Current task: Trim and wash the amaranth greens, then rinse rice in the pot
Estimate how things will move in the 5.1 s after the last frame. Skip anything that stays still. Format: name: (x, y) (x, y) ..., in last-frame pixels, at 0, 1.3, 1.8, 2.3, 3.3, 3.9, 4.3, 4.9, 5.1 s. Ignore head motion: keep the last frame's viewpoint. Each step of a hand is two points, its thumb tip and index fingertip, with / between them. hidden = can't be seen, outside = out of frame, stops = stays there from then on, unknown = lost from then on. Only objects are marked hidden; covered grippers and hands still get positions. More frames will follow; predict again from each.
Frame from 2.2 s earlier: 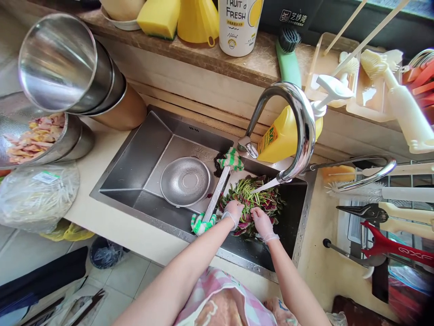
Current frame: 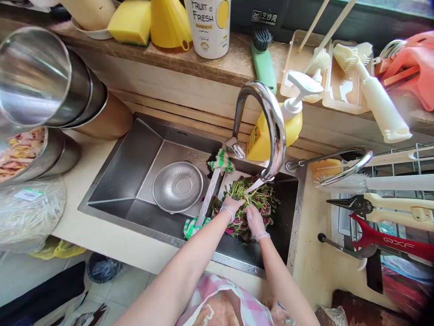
amaranth greens: (245, 203) (243, 205) (243, 205) (243, 206) (243, 208) (244, 213) (245, 215) (244, 214) (244, 209)
left hand: (243, 201)/(235, 197) (238, 215)/(237, 205) (237, 216)/(238, 209) (235, 217)/(238, 207) (231, 217)/(233, 210) (234, 231)/(240, 228) (238, 232)/(241, 232) (235, 225)/(239, 219) (229, 206)/(222, 194)
right hand: (249, 209)/(246, 213) (251, 207)/(250, 212) (249, 213)/(248, 216) (249, 213)/(250, 218) (259, 204)/(255, 202) (253, 216)/(251, 220) (252, 230)/(256, 236) (263, 212)/(258, 215) (266, 212)/(260, 209)

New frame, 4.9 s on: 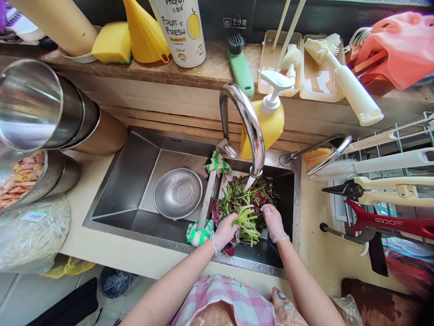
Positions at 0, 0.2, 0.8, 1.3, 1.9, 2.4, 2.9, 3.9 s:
amaranth greens: (244, 212) (244, 207) stops
left hand: (236, 224)/(240, 217) (229, 206)/(221, 194) (238, 221)/(243, 204) (239, 224)/(242, 205) (241, 213)/(242, 199) (251, 212)/(253, 219) (245, 221)/(246, 229) (248, 225)/(248, 231)
right hand: (263, 208)/(258, 212) (266, 207)/(260, 206) (258, 211)/(255, 201) (265, 215)/(263, 204) (257, 212)/(256, 216) (250, 217)/(249, 223) (256, 217)/(253, 212) (257, 219)/(255, 221)

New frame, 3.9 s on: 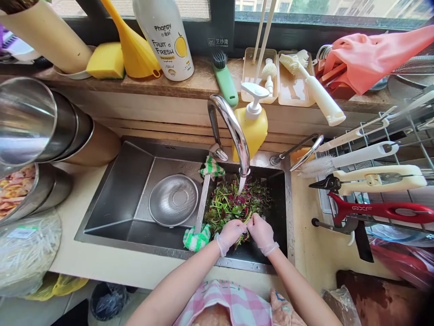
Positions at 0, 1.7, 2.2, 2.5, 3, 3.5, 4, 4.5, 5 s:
left hand: (245, 226)/(244, 232) (232, 230)/(234, 210) (231, 225)/(232, 209) (232, 230)/(233, 213) (240, 238)/(239, 220) (235, 224)/(225, 207) (246, 222)/(251, 205) (238, 235)/(243, 223) (241, 235)/(241, 219)
right hand: (253, 219)/(251, 222) (257, 186)/(255, 187) (263, 201)/(261, 201) unknown

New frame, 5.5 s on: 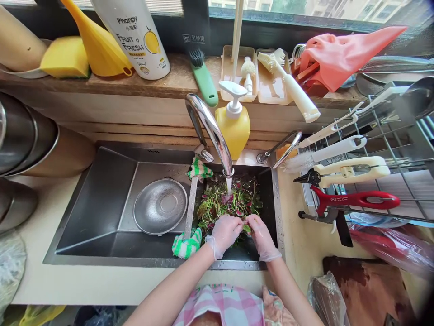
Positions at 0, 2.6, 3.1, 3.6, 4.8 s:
left hand: (242, 226)/(243, 227) (226, 238)/(225, 219) (223, 240)/(224, 222) (232, 254)/(233, 243) outside
right hand: (248, 217)/(246, 223) (245, 223)/(241, 209) (255, 211)/(248, 199) (236, 230)/(234, 228) outside

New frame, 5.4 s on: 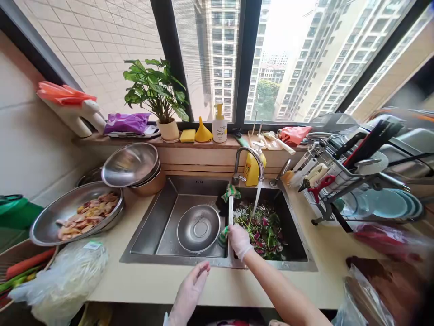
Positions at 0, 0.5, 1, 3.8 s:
green and white striped cloth: (224, 236) (228, 194) (229, 222) (230, 218)
copper-colored pot with black interior: (151, 184) (151, 184) (151, 184) (169, 246)
left hand: (206, 271)/(208, 264) (203, 278)/(201, 276) (213, 244)/(216, 234) (164, 265)/(168, 254)
right hand: (231, 231)/(229, 232) (228, 200)/(226, 203) (230, 232)/(226, 223) (247, 238)/(245, 241)

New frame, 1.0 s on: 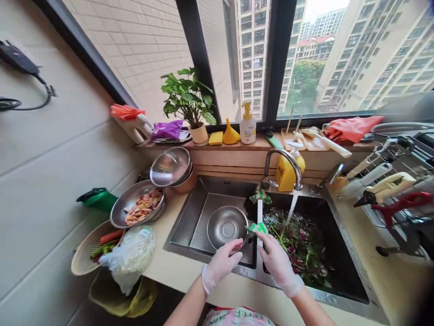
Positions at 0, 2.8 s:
copper-colored pot with black interior: (185, 183) (200, 241)
left hand: (240, 250)/(243, 240) (196, 260)/(199, 250)
right hand: (259, 240)/(254, 229) (279, 253)/(276, 254)

